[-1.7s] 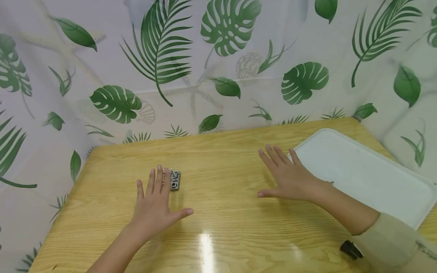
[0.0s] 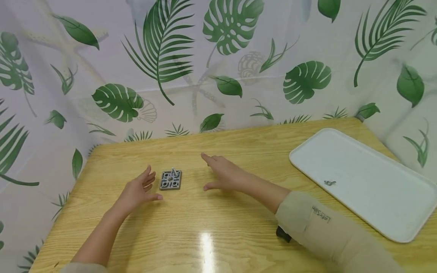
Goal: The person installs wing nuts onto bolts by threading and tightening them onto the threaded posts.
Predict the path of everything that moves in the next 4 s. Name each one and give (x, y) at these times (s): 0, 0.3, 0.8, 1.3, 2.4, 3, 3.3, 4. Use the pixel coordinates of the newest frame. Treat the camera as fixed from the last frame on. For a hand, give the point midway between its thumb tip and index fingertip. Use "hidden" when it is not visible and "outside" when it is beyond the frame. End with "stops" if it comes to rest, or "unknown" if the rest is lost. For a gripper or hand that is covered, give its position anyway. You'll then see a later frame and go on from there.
square metal plate with bolt: (171, 180) (171, 180) (171, 180) (171, 180) (173, 179) (174, 181) (178, 182) (184, 182)
left hand: (169, 177) (169, 177) (169, 178) (172, 178) (177, 177) (179, 178) (181, 178) (187, 179)
right hand: (210, 168) (204, 170) (196, 175) (194, 174) (190, 176) (191, 177) (194, 177) (201, 179)

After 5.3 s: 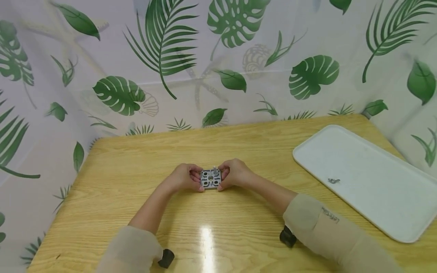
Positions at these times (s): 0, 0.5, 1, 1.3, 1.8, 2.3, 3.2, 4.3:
square metal plate with bolt: (211, 178) (224, 181) (236, 183) (242, 186) (250, 195) (251, 196) (251, 196) hidden
left hand: (211, 176) (223, 179) (234, 181) (240, 183) (247, 191) stops
right hand: (225, 176) (237, 179) (248, 180) (255, 183) (263, 191) (264, 191) (273, 179) (321, 168)

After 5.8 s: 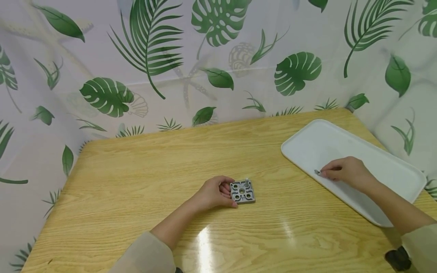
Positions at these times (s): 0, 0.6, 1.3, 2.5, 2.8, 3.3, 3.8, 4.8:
small metal wing nut: (318, 172) (318, 165) (298, 164) (252, 172) (247, 176) (244, 179) (246, 179) (247, 176)
right hand: (318, 170) (318, 163) (301, 162) (259, 169) (255, 173) (251, 175) (253, 174) (249, 173)

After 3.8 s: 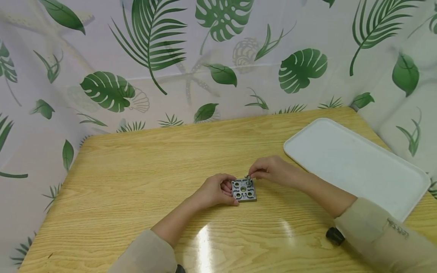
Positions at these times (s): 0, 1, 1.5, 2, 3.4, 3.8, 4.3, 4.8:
small metal wing nut: (248, 177) (250, 174) (249, 175) (249, 177) (246, 216) (247, 217) (246, 218) (246, 214)
right hand: (255, 173) (252, 171) (258, 176) (251, 178) (255, 213) (256, 214) (257, 213) (253, 209)

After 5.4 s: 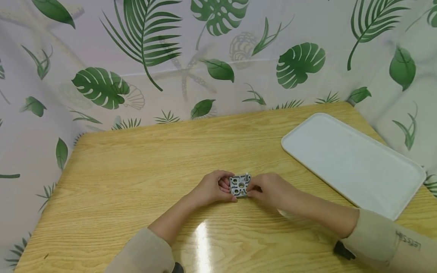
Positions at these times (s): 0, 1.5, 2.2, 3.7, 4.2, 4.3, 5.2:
small metal wing nut: (246, 193) (247, 170) (246, 174) stops
right hand: (253, 190) (253, 166) (252, 170) stops

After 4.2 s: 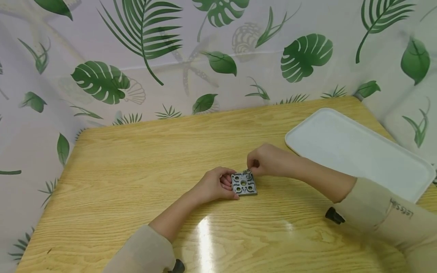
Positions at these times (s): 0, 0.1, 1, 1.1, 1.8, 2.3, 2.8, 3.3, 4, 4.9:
small metal wing nut: (248, 171) (247, 171) (247, 169) (246, 170) (240, 170) (237, 172) (241, 165) (247, 160) (248, 169) (248, 169)
right hand: (256, 168) (256, 168) (256, 169) (256, 169) (255, 165) (243, 167) (250, 162) (255, 159) (255, 166) (258, 164)

